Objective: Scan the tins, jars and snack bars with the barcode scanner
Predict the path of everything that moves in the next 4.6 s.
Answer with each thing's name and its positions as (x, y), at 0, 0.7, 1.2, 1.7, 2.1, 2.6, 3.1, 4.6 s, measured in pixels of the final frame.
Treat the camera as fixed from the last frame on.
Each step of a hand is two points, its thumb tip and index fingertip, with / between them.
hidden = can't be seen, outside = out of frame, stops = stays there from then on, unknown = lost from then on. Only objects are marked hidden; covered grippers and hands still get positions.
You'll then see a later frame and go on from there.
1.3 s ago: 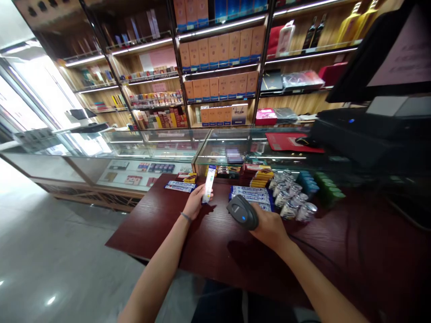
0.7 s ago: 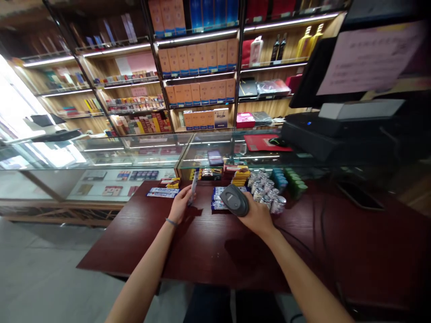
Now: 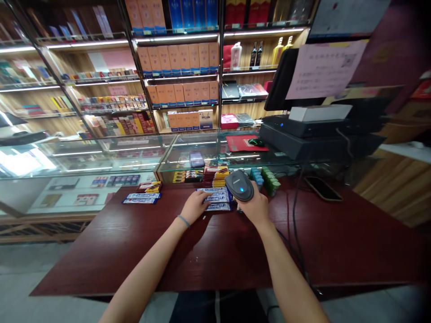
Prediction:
dark gray barcode scanner: (240, 186) (237, 188) (209, 205) (201, 215) (203, 212) (207, 210) (204, 211) (243, 186)
blue and white snack bar: (143, 195) (143, 195) (143, 195) (144, 197) (141, 193) (169, 190) (175, 192) (215, 190)
left hand: (210, 202)/(212, 196) (202, 200)/(203, 191) (147, 200)/(150, 190) (141, 203)/(145, 195) (140, 200)/(144, 195) (172, 193)/(174, 191) (177, 201)/(178, 198) (207, 195)/(215, 191)
right hand: (236, 194)/(243, 184) (234, 195)/(241, 185) (213, 211)/(212, 200) (207, 219)/(203, 208) (209, 217)/(205, 207) (210, 215)/(210, 200) (210, 218)/(208, 207) (238, 193)/(247, 184)

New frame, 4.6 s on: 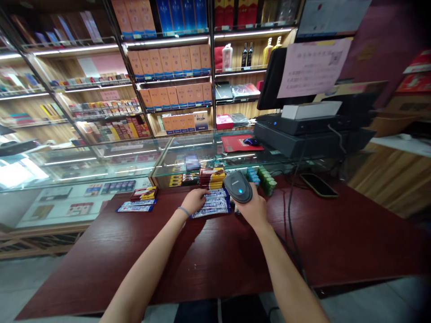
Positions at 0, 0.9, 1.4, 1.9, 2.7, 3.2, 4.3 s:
dark gray barcode scanner: (238, 188) (216, 201) (194, 224) (197, 221) (198, 221) (210, 205) (227, 192)
blue and white snack bar: (137, 205) (137, 205) (136, 207) (140, 205) (159, 206) (171, 194) (205, 194)
left hand: (204, 198)/(211, 194) (153, 204)/(159, 196) (131, 214)/(139, 205) (139, 207)/(143, 206) (157, 206)/(161, 204) (168, 200)/(170, 194) (188, 192)/(191, 187)
right hand: (234, 195)/(242, 185) (216, 207)/(218, 199) (201, 226)/(196, 219) (204, 224)/(197, 215) (203, 227)/(199, 215) (212, 214)/(213, 203) (226, 202)/(231, 191)

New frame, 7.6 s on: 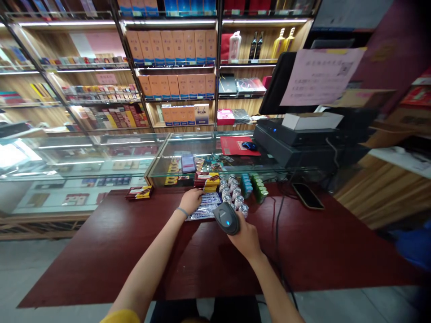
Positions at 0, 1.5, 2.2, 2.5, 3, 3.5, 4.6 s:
dark gray barcode scanner: (227, 219) (193, 212) (199, 212) (195, 215) (192, 216) (211, 213) (229, 214)
red and yellow snack packet: (140, 190) (142, 193) (168, 196) (163, 196) (164, 196) (184, 178) (204, 176)
left hand: (200, 197)/(206, 194) (142, 200)/(146, 192) (163, 197)/(165, 194) (162, 200)/(160, 196) (164, 200)/(161, 196) (185, 181)/(187, 175) (201, 184)/(206, 176)
right hand: (229, 225)/(232, 215) (196, 217)/(196, 208) (201, 217)/(201, 205) (198, 220)/(198, 208) (195, 222)/(195, 212) (213, 221)/(215, 210) (229, 221)/(233, 210)

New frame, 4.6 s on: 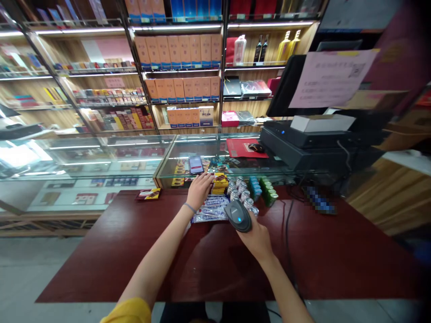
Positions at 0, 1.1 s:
dark gray barcode scanner: (238, 216) (207, 212)
left hand: (210, 186)/(215, 178) (152, 202)/(154, 192)
right hand: (238, 224)/(242, 213) (208, 217)/(208, 207)

